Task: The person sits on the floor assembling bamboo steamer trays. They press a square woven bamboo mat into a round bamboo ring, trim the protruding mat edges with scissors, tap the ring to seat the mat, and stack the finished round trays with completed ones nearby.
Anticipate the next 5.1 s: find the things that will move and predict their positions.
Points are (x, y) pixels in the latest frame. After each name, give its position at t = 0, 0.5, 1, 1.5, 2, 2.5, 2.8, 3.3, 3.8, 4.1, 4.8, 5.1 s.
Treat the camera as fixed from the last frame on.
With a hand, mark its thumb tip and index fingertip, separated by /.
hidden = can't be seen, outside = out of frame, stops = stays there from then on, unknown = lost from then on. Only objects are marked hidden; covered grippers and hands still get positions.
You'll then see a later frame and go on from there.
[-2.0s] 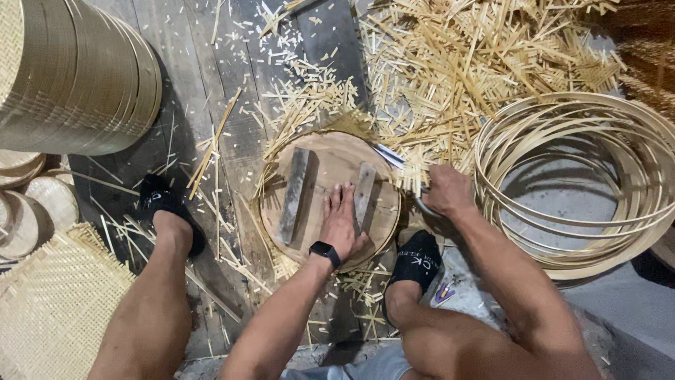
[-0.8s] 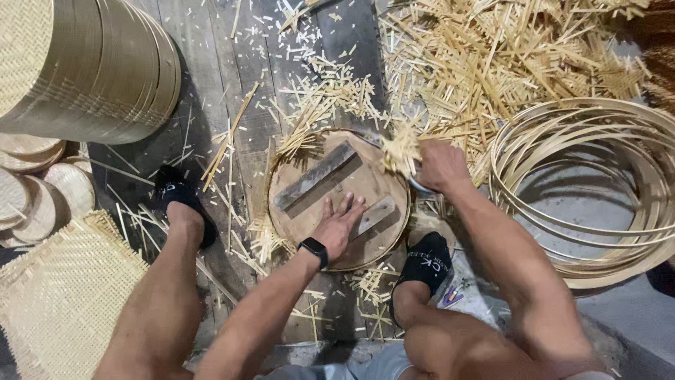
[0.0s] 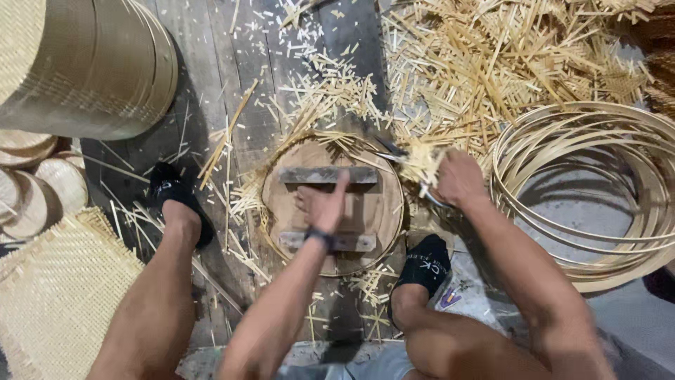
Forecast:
metal scissors: (413, 169) (414, 177) (401, 166) (397, 167) (404, 166) (399, 166) (392, 166) (389, 164) (390, 164) (396, 166) (466, 123) (402, 167)
left hand: (352, 182)/(301, 187) (372, 179)/(307, 184) (382, 193)/(314, 178) (384, 213)/(324, 178) (379, 233)/(335, 178) (371, 248)/(346, 187) (359, 247)/(348, 189) (346, 238)/(352, 202) (338, 240)/(352, 213) (334, 241)/(357, 222) (336, 262)/(357, 223) (337, 248)/(359, 223)
right hand: (431, 177)/(441, 162) (424, 187)/(433, 170) (419, 183)/(434, 164) (412, 176)/(431, 164) (424, 182)/(448, 156) (431, 182)/(435, 175) (415, 174)/(427, 166) (409, 175)/(423, 160) (406, 174)/(423, 170) (414, 183)/(429, 177) (447, 138)/(453, 144) (413, 178)/(426, 171)

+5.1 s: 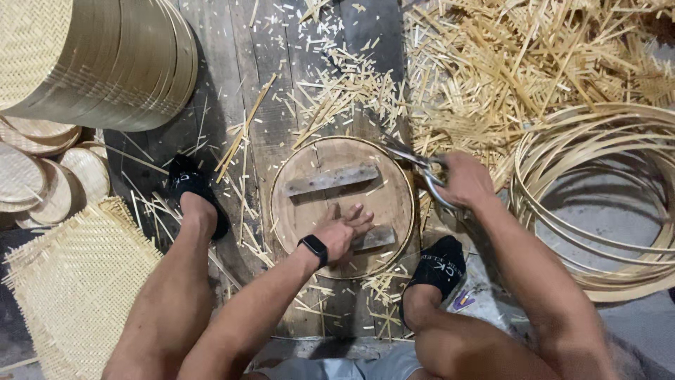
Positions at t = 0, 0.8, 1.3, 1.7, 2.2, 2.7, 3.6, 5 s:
metal scissors: (420, 166) (456, 149) stops
round wooden board with two battens: (343, 207) (345, 211) (343, 215) (341, 210) (343, 205) (352, 176) (348, 174) hidden
round woven bamboo tray: (343, 208) (345, 212) (343, 216) (341, 211) (343, 206) (351, 177) (350, 174) (313, 156)
left hand: (351, 246)/(373, 221) (354, 136)/(348, 137) (362, 148)/(351, 149) (299, 152)/(294, 153) (285, 185)/(278, 191) (295, 208)/(290, 211) (286, 211)/(290, 215) (215, 130)/(231, 131)
right hand: (430, 178)/(445, 171) (413, 198)/(421, 194) (407, 203)/(410, 204) (407, 224)/(415, 220) (408, 226)/(413, 223) (422, 198)/(424, 193) (359, 225)/(352, 196) (418, 221)/(414, 228)

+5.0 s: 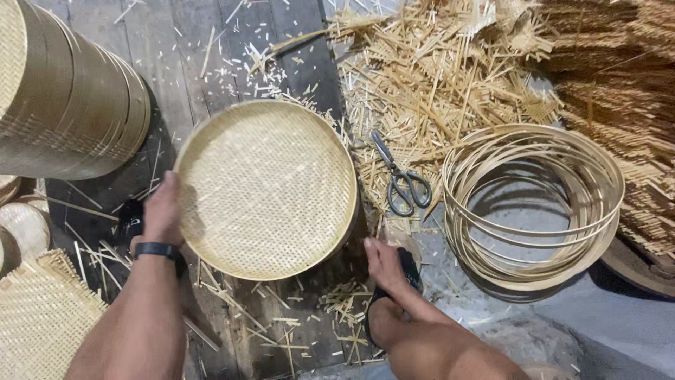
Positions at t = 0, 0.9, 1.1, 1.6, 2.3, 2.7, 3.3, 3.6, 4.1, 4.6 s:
round woven bamboo tray: (266, 190) (285, 189) (290, 186) (214, 71) outside outside outside outside hidden hidden
square woven bamboo mat: (44, 322) (44, 322) (44, 322) (44, 322) (44, 322) (44, 322) (44, 322) (19, 352) outside (287, 121)
left hand: (168, 171)/(184, 172) (359, 226)/(350, 212) (353, 238)/(347, 217) (188, 166)/(193, 161) (8, 107)/(9, 102) (6, 111)/(15, 99) (118, 267)/(68, 273) (133, 311)/(60, 343) outside (241, 283)/(257, 252)
right hand: (368, 239)/(367, 247) (370, 253)/(376, 259) (368, 248)/(373, 254) (368, 238)/(375, 246) (371, 239)/(374, 244) (370, 239)/(372, 244) (365, 237)/(371, 242) (366, 233)/(372, 236) (366, 230)/(370, 231) (410, 176)/(394, 174)

